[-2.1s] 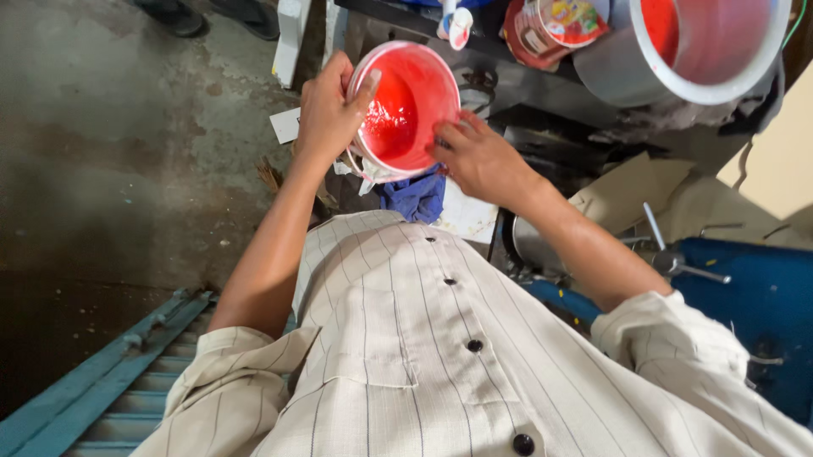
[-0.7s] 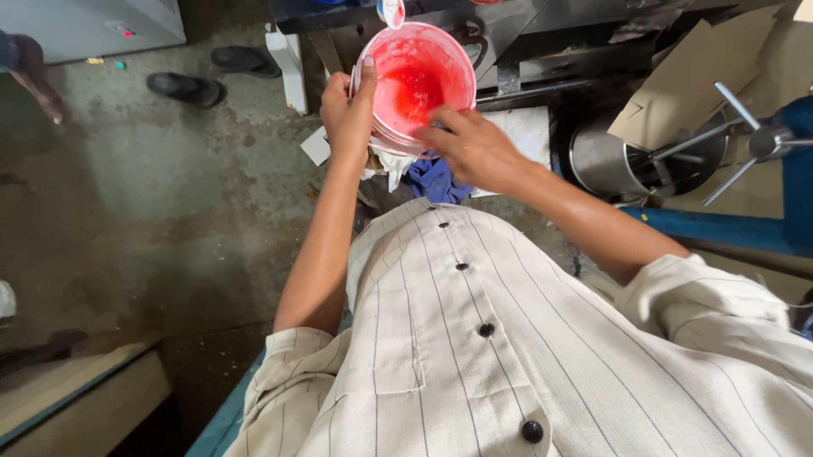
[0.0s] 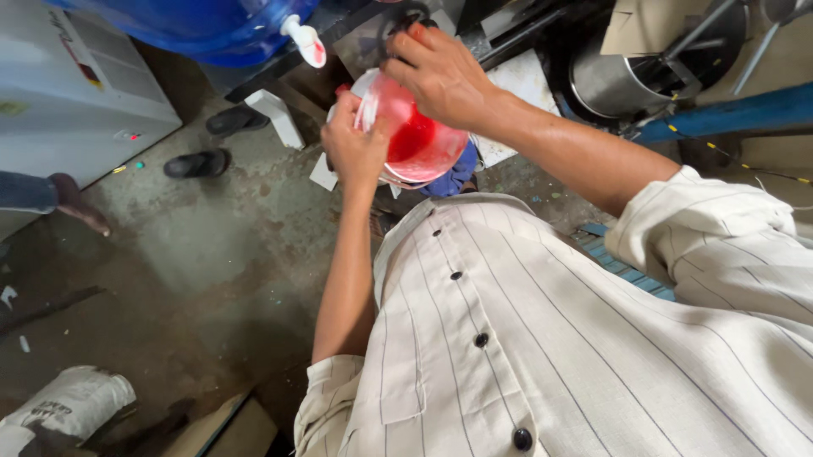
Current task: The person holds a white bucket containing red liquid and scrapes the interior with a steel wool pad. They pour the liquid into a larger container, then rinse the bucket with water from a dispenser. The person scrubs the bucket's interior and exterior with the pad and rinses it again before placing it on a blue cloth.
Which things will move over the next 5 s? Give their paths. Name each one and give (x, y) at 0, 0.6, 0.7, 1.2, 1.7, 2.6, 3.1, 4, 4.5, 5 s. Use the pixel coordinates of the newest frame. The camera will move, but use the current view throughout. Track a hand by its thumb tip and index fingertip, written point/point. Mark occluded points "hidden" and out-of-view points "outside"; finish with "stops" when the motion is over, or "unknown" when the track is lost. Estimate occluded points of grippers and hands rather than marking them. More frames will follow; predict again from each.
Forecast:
white plastic bucket: (413, 131) (401, 105) (403, 108) (400, 133) (415, 141) (411, 136) (408, 139) (402, 146) (393, 138) (387, 140)
left hand: (377, 113)/(367, 111) (361, 113)/(349, 116) (368, 115)/(354, 112) (364, 114)/(345, 110) (364, 141)/(353, 133) (358, 147)/(352, 143) (359, 151)/(356, 149) (353, 156)/(352, 155) (347, 155)/(343, 153) (340, 159)/(337, 157)
right hand: (406, 80)/(390, 67) (422, 42)/(410, 31) (425, 40)/(422, 29) (381, 84)/(367, 81) (385, 91)/(368, 88) (378, 94)/(392, 68) (376, 94)/(399, 68) (388, 92)/(398, 73) (389, 79)/(402, 61) (394, 87)/(408, 74)

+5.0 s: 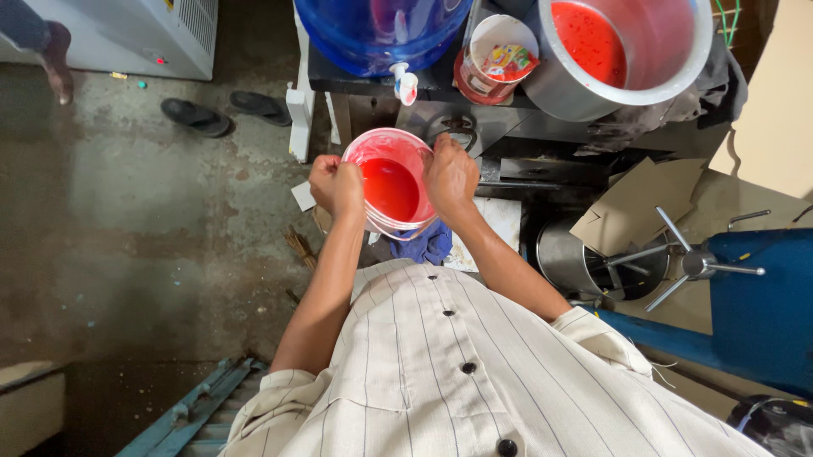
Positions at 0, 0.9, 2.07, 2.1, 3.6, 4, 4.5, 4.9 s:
white plastic bucket: (390, 182) (407, 184) (387, 159) (386, 160) (397, 154) (397, 153) (401, 155) (403, 157)
steel wool pad: hidden hidden (472, 165) (472, 165) hidden (422, 155) (409, 148) (418, 151)
white dispenser tap lever: (408, 88) (408, 88) (408, 88) (408, 88) (411, 95) (416, 108) stops
left hand: (346, 170)/(345, 167) (389, 158)/(368, 162) (353, 138)/(339, 172) (351, 139)/(337, 174) (369, 158)/(362, 165) (376, 162)/(360, 163) (380, 159)/(363, 162) (385, 159)/(367, 158)
right hand: (421, 151)/(437, 150) (417, 148)/(427, 137) (480, 130)/(465, 153) (482, 133)/(463, 153) (424, 82)/(424, 72) (419, 147)/(412, 136) (398, 127)/(404, 134) (421, 144)/(426, 135)

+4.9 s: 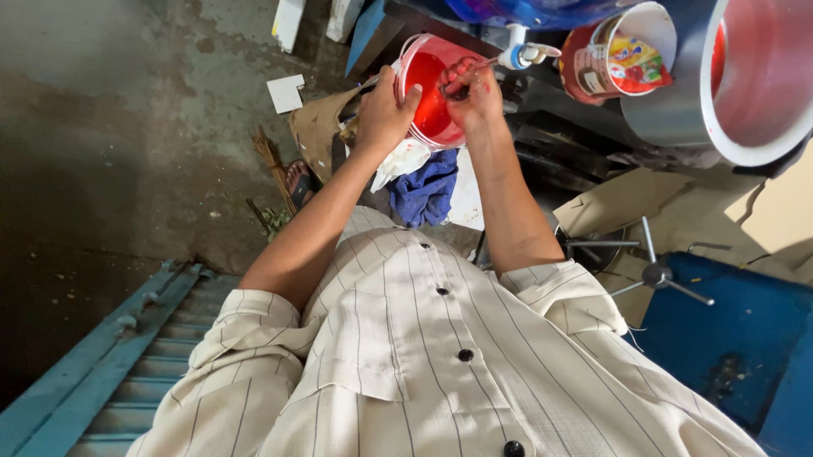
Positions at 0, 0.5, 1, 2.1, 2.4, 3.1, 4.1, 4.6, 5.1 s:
white plastic bucket: (441, 91) (438, 93) (448, 84) (458, 102) (461, 104) (479, 129) (456, 114) (470, 111) (474, 112)
steel wool pad: (455, 88) hidden hidden (544, 119) (529, 125) hidden hidden hidden hidden
white dispenser tap lever: (541, 52) (541, 33) (535, 36) stops
left hand: (420, 87)/(398, 78) (417, 87)/(394, 82) (422, 81)/(407, 78) (424, 101)/(427, 84) (424, 103)/(423, 91) (448, 113)/(441, 101) (415, 99)/(407, 100) (426, 82)/(419, 87) (424, 81)/(420, 83)
right hand: (461, 80)/(470, 71) (503, 50)/(496, 68) (526, 64)/(531, 58) (531, 125)/(535, 102) (508, 120)/(511, 111) (672, 19)/outside (419, 134)/(422, 144) (444, 158)/(446, 144) (436, 158)/(449, 159)

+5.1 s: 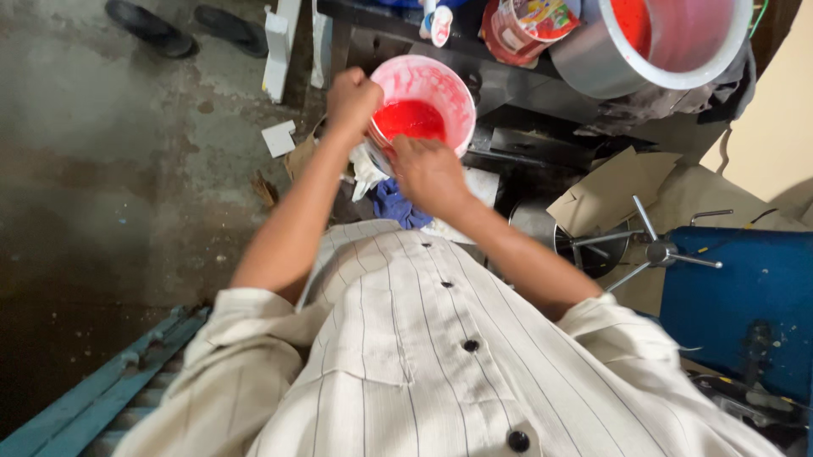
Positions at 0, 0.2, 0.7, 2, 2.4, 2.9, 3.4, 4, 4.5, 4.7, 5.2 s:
white plastic bucket: (420, 110) (409, 112) (394, 113) (398, 101) (394, 157) (403, 121) (380, 139) (411, 118) (408, 132) (408, 109) (383, 101)
left hand: (372, 93)/(370, 96) (367, 86)/(364, 88) (358, 105)/(352, 96) (372, 92)/(349, 95) (397, 116)/(377, 111) (387, 83)/(362, 91) (362, 108)/(362, 95) (393, 81)/(390, 69) (398, 96)/(399, 77) (377, 89)/(371, 78) (343, 96)/(309, 68)
right hand: (389, 157)/(402, 156) (409, 172)/(428, 165) (397, 183)/(409, 174) (377, 165)/(380, 152) (434, 147)/(406, 122) (409, 184)/(420, 175) (401, 201)/(396, 183) (395, 206)/(385, 177) (426, 174)/(412, 144) (370, 190)/(357, 162) (389, 169)/(380, 160)

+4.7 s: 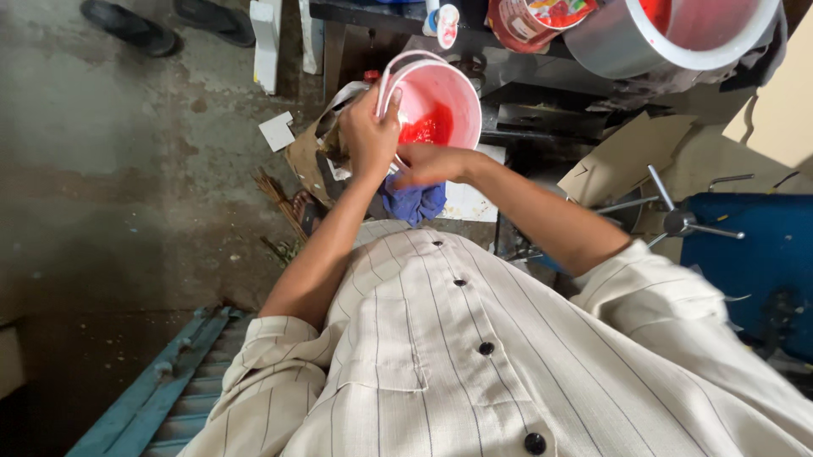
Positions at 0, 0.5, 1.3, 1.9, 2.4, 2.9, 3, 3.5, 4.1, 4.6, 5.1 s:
white plastic bucket: (431, 112) (404, 104) (394, 101) (389, 109) (418, 110) (409, 104) (409, 107) (443, 128) (734, 159) outside outside
left hand: (399, 94)/(392, 83) (364, 102)/(328, 76) (361, 73)/(355, 69) (352, 73)/(354, 64) (387, 84)/(366, 53) (394, 152)/(402, 144) (392, 141)/(391, 132) (432, 130)/(421, 136) (581, 74)/(578, 63) (565, 102)/(562, 86) (564, 122)/(556, 104)
right hand: (395, 194)/(381, 166) (413, 172)/(404, 163) (421, 160)/(414, 145) (485, 97)/(484, 108) (456, 127)/(469, 115) (440, 125)/(457, 110) (443, 130)/(461, 113) (473, 147)/(490, 134) (806, 194)/outside outside outside

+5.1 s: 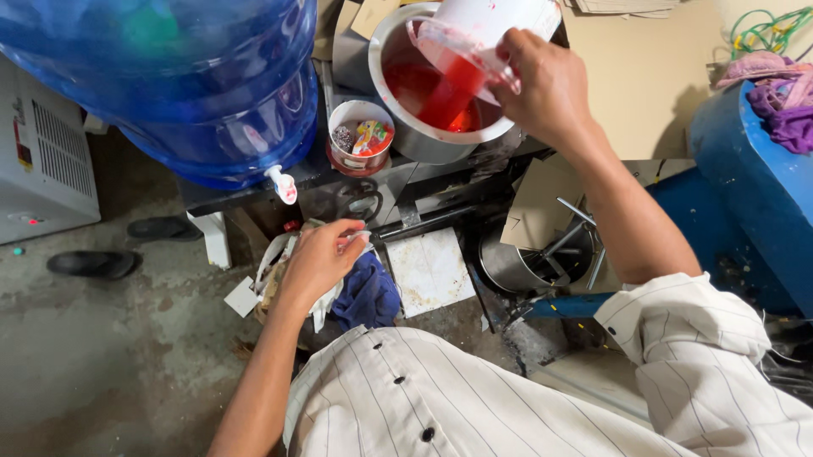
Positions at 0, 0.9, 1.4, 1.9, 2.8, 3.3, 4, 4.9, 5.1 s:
white plastic bucket: (489, 38) (445, 50) (440, 60) (312, 178) (150, 313) (175, 306) (198, 318) (262, 266) (259, 270)
large aluminium pot: (438, 86) (438, 86) (438, 86) (438, 86) (446, 127) (410, 233) (298, 236) (303, 257) (293, 264)
left hand: (365, 239)/(358, 225) (376, 202)/(380, 199) (373, 185)/(366, 173) (241, 221)/(214, 194) (110, 364)/(80, 358) (149, 341)/(120, 341) (171, 353)/(142, 354) (249, 291)/(227, 294) (250, 297)/(230, 302)
right hand: (493, 83)/(508, 58) (446, 134)/(460, 124) (479, 106)/(502, 98) (465, 98)/(471, 118) (501, 173)/(496, 168) (462, 260)/(462, 261) (335, 250)/(341, 250) (343, 237)/(355, 226) (381, 174)/(382, 176)

